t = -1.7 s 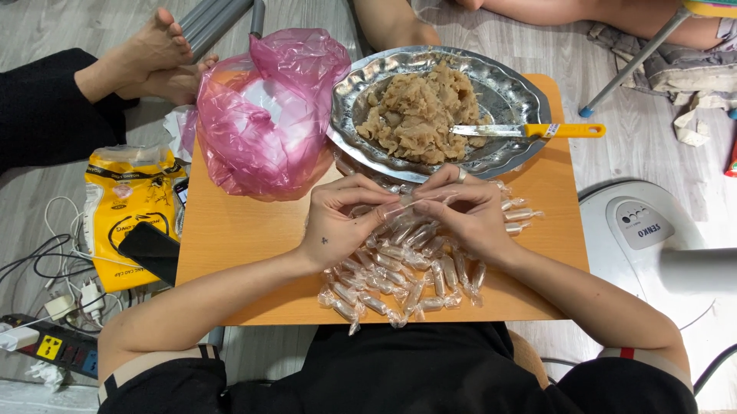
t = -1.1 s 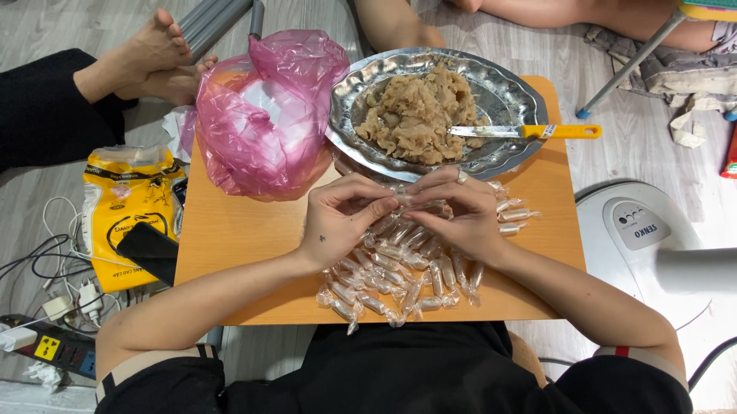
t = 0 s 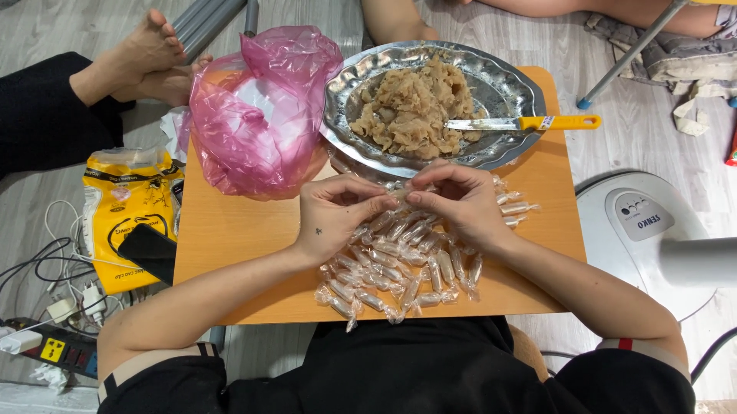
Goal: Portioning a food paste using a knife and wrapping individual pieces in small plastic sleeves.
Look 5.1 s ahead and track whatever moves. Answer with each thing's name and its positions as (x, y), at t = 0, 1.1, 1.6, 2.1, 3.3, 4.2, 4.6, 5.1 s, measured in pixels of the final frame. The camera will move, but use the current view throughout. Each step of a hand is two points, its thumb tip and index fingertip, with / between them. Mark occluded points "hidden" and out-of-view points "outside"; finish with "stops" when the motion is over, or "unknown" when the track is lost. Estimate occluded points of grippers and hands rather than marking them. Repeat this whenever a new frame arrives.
left hand: (394, 204)/(383, 190) (391, 203)/(389, 188) (387, 196)/(384, 188) (392, 202)/(387, 194) (384, 197)/(390, 176) (399, 215)/(401, 193) (392, 204)/(393, 187) (390, 202)/(391, 186)
right hand: (408, 201)/(413, 183) (415, 197)/(413, 191) (415, 190)/(414, 183) (414, 192)/(412, 191) (418, 200)/(415, 196) (416, 200)/(416, 189) (398, 217)/(402, 187) (404, 205)/(407, 202)

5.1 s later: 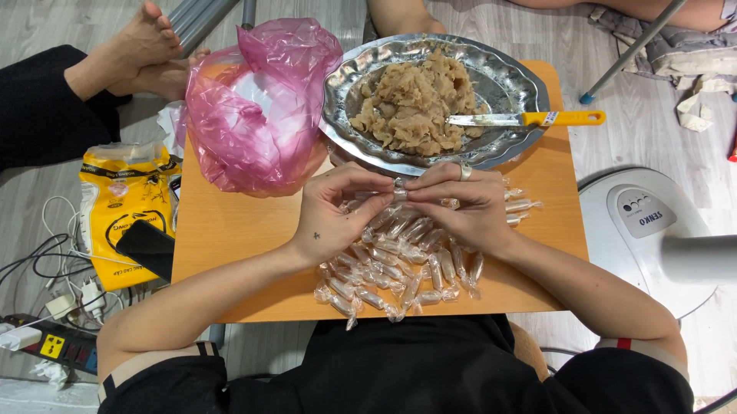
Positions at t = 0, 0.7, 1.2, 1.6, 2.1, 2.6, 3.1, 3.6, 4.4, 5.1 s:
left hand: (392, 199)/(393, 183) (397, 204)/(397, 193) (401, 200)/(403, 194) (398, 193)/(403, 193) (395, 196)/(395, 169) (396, 198)/(402, 187) (392, 199)/(401, 200) (395, 199)/(402, 200) (393, 196)/(400, 194) (404, 212)/(406, 199)

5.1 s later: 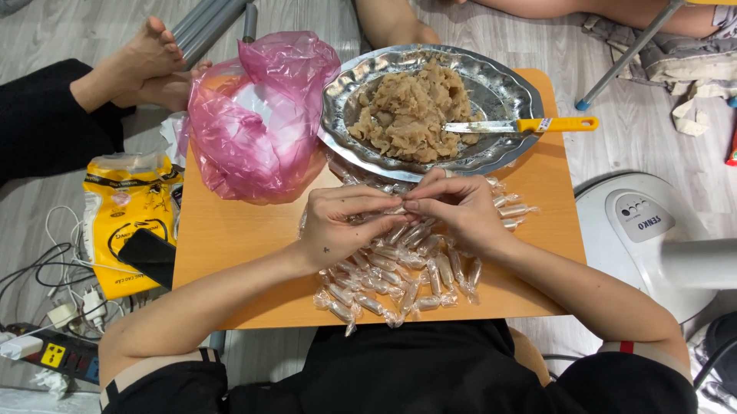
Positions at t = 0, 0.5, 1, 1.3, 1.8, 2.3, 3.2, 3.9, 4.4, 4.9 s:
left hand: (401, 217)/(403, 204) (394, 202)/(396, 197) (395, 203)/(400, 202) (396, 219)/(404, 215) (404, 221)/(402, 221) (394, 201)/(392, 201) (400, 210)/(402, 204) (396, 204)/(399, 206) (401, 210)/(400, 207) (399, 203)/(402, 201)
right hand: (412, 204)/(410, 193) (403, 215)/(403, 197) (410, 210)/(410, 202) (416, 215)/(414, 207) (414, 215)/(411, 202) (405, 212)/(403, 194) (412, 203)/(407, 201) (409, 208)/(409, 202) (414, 210)/(414, 208) (409, 211)/(407, 199)

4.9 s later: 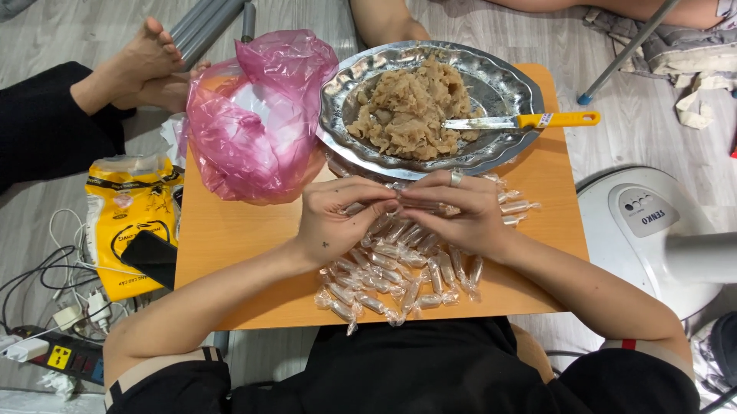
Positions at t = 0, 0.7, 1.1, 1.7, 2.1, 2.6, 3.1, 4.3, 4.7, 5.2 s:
clear plastic wrapper with a roll of paste: (396, 202) (386, 201) (377, 197) (378, 197) (379, 198) (404, 218) (409, 224) (406, 222) (400, 208) (389, 211)
left hand: (395, 200)/(397, 198) (395, 204)/(396, 192) (388, 198)/(388, 189) (388, 198)/(389, 186) (390, 204)/(390, 191) (389, 220)/(400, 220) (391, 234)/(401, 230) (385, 233)/(399, 233) (374, 214)/(388, 214) (391, 208)/(398, 203)
right hand: (405, 208)/(402, 196) (409, 204)/(400, 209) (406, 197)/(402, 195) (413, 197)/(406, 187) (424, 200)/(415, 192) (417, 216)/(411, 232) (424, 218)/(427, 245) (416, 227)/(415, 245) (410, 220)/(408, 225) (415, 219)/(398, 231)

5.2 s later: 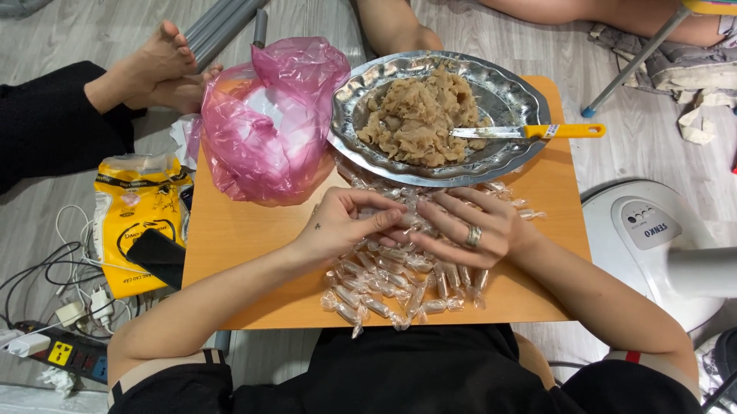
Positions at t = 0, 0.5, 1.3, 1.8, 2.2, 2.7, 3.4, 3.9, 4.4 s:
clear plastic wrapper with a roll of paste: (398, 215) (399, 220) (406, 227) (414, 221) (415, 213) (408, 217) (413, 226) (413, 217) (408, 200)
left hand: (400, 212)/(406, 208) (396, 217)/(403, 222) (397, 234)/(400, 216) (409, 241)/(412, 231) (406, 241)/(417, 192) (402, 229)/(397, 221) (411, 237)/(405, 239) (400, 214)/(404, 211) (394, 202)/(397, 191)
right hand: (424, 224)/(407, 234) (433, 230)/(417, 223) (421, 230)/(420, 243) (420, 220)/(431, 240) (421, 221)/(425, 239) (418, 224)/(424, 242) (422, 226)/(431, 250) (417, 225)/(410, 211) (427, 205)/(420, 195)

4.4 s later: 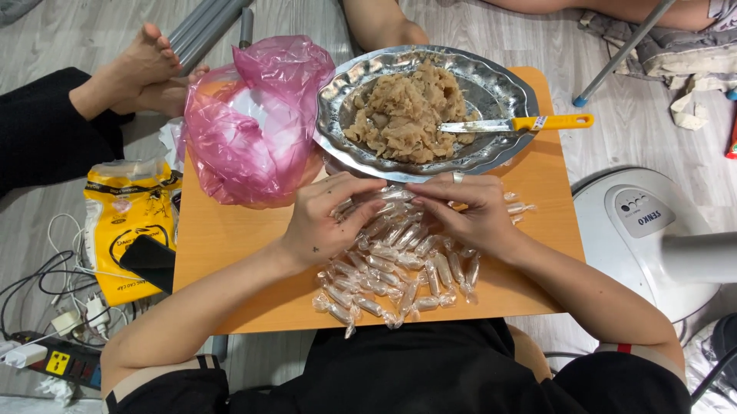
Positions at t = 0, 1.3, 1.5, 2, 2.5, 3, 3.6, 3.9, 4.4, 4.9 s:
clear plastic wrapper with a roll of paste: (397, 195) (388, 202) (391, 206) (392, 212) (399, 215) (407, 209) hidden hidden hidden hidden
left hand: (383, 198)/(386, 186) (382, 205)/(372, 212) (385, 210)/(375, 206) (387, 218)/(363, 229) (387, 220)/(385, 214) (385, 211)/(383, 215) (352, 187)/(366, 188) (369, 194)/(368, 205) (356, 191)/(363, 189) (372, 202)/(380, 189)
right hand: (417, 199)/(410, 190) (399, 215)/(396, 199) (397, 218)/(403, 204) (398, 221)/(388, 195) (403, 226)/(395, 209) (404, 219)/(409, 188) (420, 195)/(423, 179) (423, 193)/(425, 184) (427, 190)/(425, 183) (441, 192)/(419, 179)

